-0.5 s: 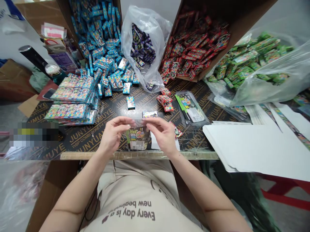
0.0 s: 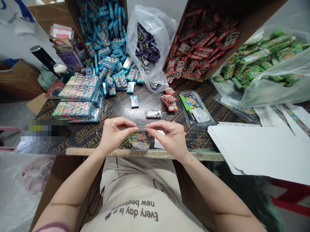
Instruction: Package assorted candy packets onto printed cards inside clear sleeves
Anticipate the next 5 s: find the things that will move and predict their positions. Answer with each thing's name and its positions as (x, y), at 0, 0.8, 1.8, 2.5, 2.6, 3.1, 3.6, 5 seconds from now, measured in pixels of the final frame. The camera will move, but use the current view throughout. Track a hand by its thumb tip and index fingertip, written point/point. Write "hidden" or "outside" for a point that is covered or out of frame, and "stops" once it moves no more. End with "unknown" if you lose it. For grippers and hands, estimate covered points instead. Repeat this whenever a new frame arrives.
clear sleeve with printed card: (140, 139) (123, 120) (116, 132) (122, 133) (123, 132) (125, 131) (122, 134) (123, 133)
blue candy packet: (134, 101) (134, 101) (130, 131) (148, 128) (146, 132) hidden hidden hidden
purple candy packet: (154, 115) (154, 115) (154, 115) (154, 115) (154, 115) (154, 115) (144, 129) (147, 131)
left hand: (138, 128)/(136, 127) (102, 113)/(97, 111) (132, 132)/(131, 132) (134, 139)/(136, 117) (135, 140)/(137, 117) (137, 138)/(134, 113) (144, 138)/(140, 120) (133, 141)/(134, 117)
right hand: (147, 129)/(145, 128) (142, 132)/(142, 119) (137, 132)/(127, 120) (145, 138)/(147, 121) (145, 141)/(144, 124) (144, 132)/(143, 119) (146, 132)/(142, 118) (147, 141)/(144, 122)

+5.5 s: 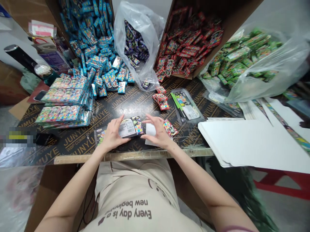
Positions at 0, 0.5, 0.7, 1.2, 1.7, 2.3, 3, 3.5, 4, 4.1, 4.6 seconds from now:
clear sleeve with printed card: (115, 132) (119, 135) (118, 135) (116, 138) (116, 138) (118, 134) (124, 129) (118, 127) stops
red candy packet: hidden (164, 103) (149, 115) (136, 144) (143, 136) (141, 130) hidden hidden hidden hidden hidden
plastic bag of green candy: (249, 61) (249, 61) (249, 61) (249, 61) (249, 61) (249, 61) (249, 61) (257, 54) (257, 57) (258, 58) (260, 61)
left hand: (129, 138)/(126, 114) (133, 138)/(131, 122) (138, 127)/(135, 120) (136, 133)/(135, 129) (137, 134)/(142, 132) (128, 141)/(126, 116) (134, 132)/(128, 109) (132, 130)/(131, 115) stops
right hand: (139, 138)/(141, 117) (161, 109)/(167, 97) (152, 121)/(158, 106) (140, 156)/(138, 131) (144, 145)/(149, 124) (141, 141)/(138, 121) (143, 129)/(141, 114) (205, 86)/(209, 86) unknown

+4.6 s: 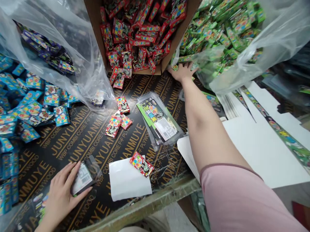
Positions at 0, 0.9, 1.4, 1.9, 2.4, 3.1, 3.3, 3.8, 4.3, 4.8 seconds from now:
clear sleeve with printed card: (65, 191) (63, 189) (63, 187) (65, 185) (67, 192) outside outside outside outside (50, 224)
green candy packet: hidden hidden hidden hidden (171, 112) outside outside outside outside (92, 204)
plastic bag of green candy: (232, 39) (232, 38) (222, 43) (222, 47) (223, 53) stops
handful of green candy packets: (178, 67) (158, 104) (148, 105) stops
handful of green candy packets: hidden hidden hidden hidden (169, 114) (162, 121) stops
left hand: (87, 183)/(79, 163) (86, 183)/(78, 160) (87, 182)/(77, 159) (87, 180)/(77, 160) (91, 191)/(85, 168) outside outside outside outside/(81, 218) (80, 212)/(60, 190)
right hand: (169, 67)/(178, 64) (164, 91)/(167, 87) (204, 85)/(227, 77) unknown

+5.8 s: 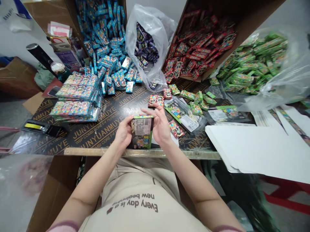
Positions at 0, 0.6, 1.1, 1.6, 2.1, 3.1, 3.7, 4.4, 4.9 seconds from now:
clear sleeve with printed card: (142, 132) (146, 133) (148, 133) (149, 136) (152, 143) (171, 128) (171, 131) (167, 130) (159, 129)
red candy packet: (176, 129) (176, 129) (176, 129) (176, 129) (179, 128) hidden (191, 129) stops
left hand: (135, 115)/(135, 118) (143, 120)/(140, 118) (144, 122)/(142, 123) (142, 127)/(143, 128) (144, 138)/(154, 137) (164, 122)/(165, 122) (162, 127)/(167, 129) (167, 129)/(162, 131) (152, 128)/(150, 127)
right hand: (153, 112)/(154, 106) (153, 117)/(152, 115) (152, 119)/(153, 120) (167, 120)/(168, 114) (176, 129)/(179, 120) (169, 124)/(168, 125) (191, 112)/(193, 114) (169, 124)/(166, 117) (172, 111)/(171, 107)

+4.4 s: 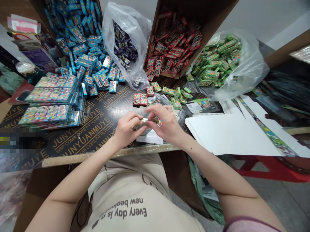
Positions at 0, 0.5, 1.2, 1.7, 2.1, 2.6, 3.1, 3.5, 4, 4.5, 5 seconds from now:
clear sleeve with printed card: (144, 126) (137, 126) (115, 134) (130, 126) (136, 130) stops
white sticker sheet: (151, 136) (151, 136) (151, 136) (152, 131) (150, 131) (150, 131) (150, 131) (150, 131) (150, 131) (150, 131) (155, 112)
left hand: (147, 125)/(142, 127) (132, 125)/(130, 125) (129, 137)/(135, 125) (127, 115)/(124, 110) (135, 118)/(134, 115) (132, 120)/(132, 121) (131, 123)/(130, 124) (131, 124)/(129, 125) (131, 121)/(134, 122) (135, 124)/(131, 125) (135, 127)/(130, 120)
right hand: (148, 120)/(145, 114) (151, 107)/(151, 104) (156, 121)/(157, 122) (156, 117)/(157, 117) (144, 114)/(145, 104) (142, 119)/(146, 108) (141, 118)/(146, 108) (141, 124)/(142, 117) (140, 113)/(146, 113) (133, 123)/(138, 121) (147, 103)/(150, 96)

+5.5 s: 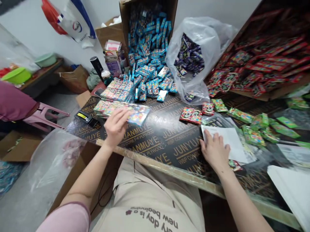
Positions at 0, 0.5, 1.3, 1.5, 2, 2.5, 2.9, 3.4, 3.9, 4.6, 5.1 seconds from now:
clear sleeve with printed card: (124, 113) (109, 107) stops
red candy packet: (234, 165) (234, 165) (234, 165) (234, 165) (234, 165) (234, 165) (236, 162) (220, 159) (246, 169) stops
white sticker sheet: (226, 144) (199, 141) (184, 143) (191, 162) (194, 164) (194, 166) (184, 153) (210, 155) (223, 169) (238, 163) (238, 160)
clear sleeve with printed card: (237, 137) (237, 137) (237, 137) (237, 137) (237, 137) (237, 137) (237, 137) (237, 137) (252, 143) outside (197, 147)
left hand: (126, 121)/(132, 114) (141, 127)/(140, 116) (176, 140)/(176, 138) (184, 154)/(183, 151) (179, 156)/(176, 145) (180, 141)/(173, 143) (177, 138)/(170, 139) (193, 143)/(190, 143) (199, 147)/(199, 145) (212, 167)/(218, 150) (170, 132)/(185, 138)
right hand: (203, 139)/(207, 131) (210, 141)/(208, 135) (199, 150)/(201, 140) (200, 150)/(207, 135) (212, 159)/(214, 137) (209, 152)/(207, 154) (231, 167)/(240, 157) (208, 158)/(213, 150) (238, 156)/(252, 145) outside (186, 148)/(190, 147)

